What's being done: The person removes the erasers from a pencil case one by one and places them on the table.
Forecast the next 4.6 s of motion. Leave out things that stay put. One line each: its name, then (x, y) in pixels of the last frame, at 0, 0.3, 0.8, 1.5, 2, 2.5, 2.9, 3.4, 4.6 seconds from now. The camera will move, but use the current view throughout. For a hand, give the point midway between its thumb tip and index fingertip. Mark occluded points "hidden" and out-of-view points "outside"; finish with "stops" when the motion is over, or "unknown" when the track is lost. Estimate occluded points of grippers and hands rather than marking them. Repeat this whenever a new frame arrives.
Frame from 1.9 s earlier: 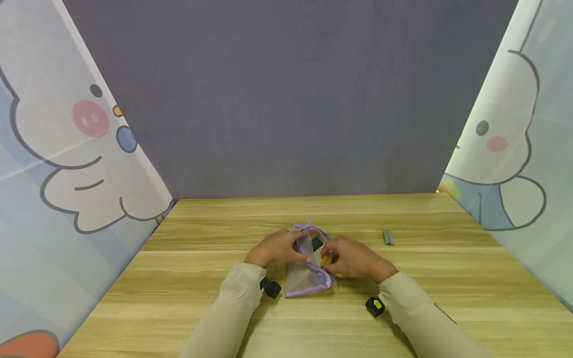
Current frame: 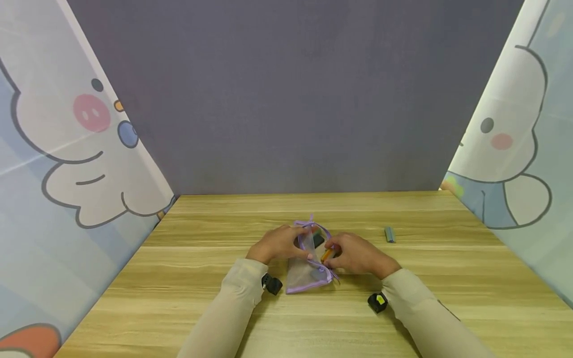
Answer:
orange and gray eraser: (327, 255) (328, 254) (328, 251) (329, 244) (331, 240) (334, 236) (339, 232) (342, 229) (350, 223)
right hand: (326, 261) (325, 261) (325, 257) (326, 252) (328, 248) (332, 242) (336, 238) (340, 234) (351, 225)

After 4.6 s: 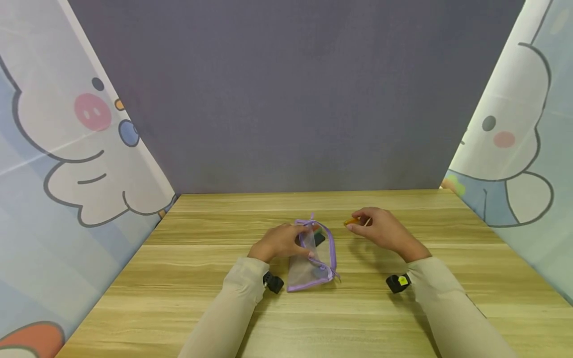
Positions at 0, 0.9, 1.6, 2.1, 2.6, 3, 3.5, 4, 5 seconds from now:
orange and gray eraser: (351, 222) (359, 218) (364, 218) (367, 216) (371, 217) (374, 218) (377, 220) (377, 223) (378, 226)
right hand: (352, 224) (360, 222) (365, 221) (370, 220) (373, 220) (377, 220) (379, 222) (380, 225) (380, 229)

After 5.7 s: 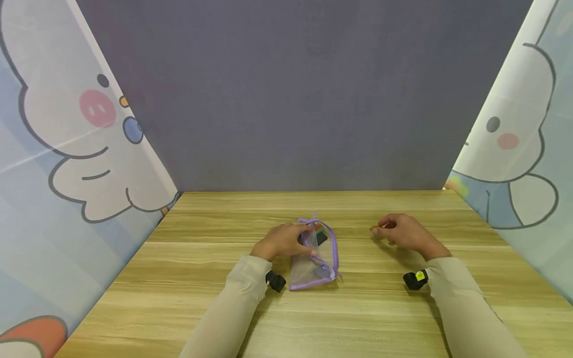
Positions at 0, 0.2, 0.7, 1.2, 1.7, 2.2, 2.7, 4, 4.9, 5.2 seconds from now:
orange and gray eraser: (377, 228) (377, 228) (375, 228) (373, 228) (373, 229) (373, 228) (373, 229) (372, 235) (371, 238) (370, 239)

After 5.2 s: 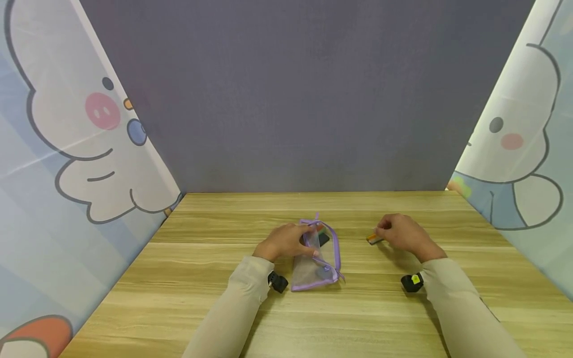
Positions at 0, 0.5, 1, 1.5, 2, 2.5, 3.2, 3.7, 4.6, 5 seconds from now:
right hand: (379, 235) (374, 233) (366, 234) (359, 236) (355, 237) (351, 239) (340, 249) (335, 254) (329, 266) (328, 270)

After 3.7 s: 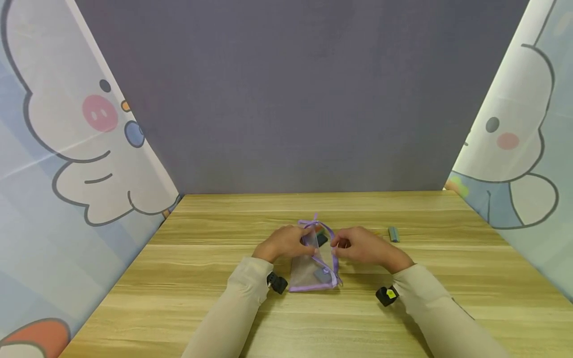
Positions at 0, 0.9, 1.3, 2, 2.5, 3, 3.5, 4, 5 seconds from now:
right hand: (334, 255) (327, 266) (326, 270) (325, 273) (327, 275) (324, 274) (322, 277) (325, 279) (328, 281)

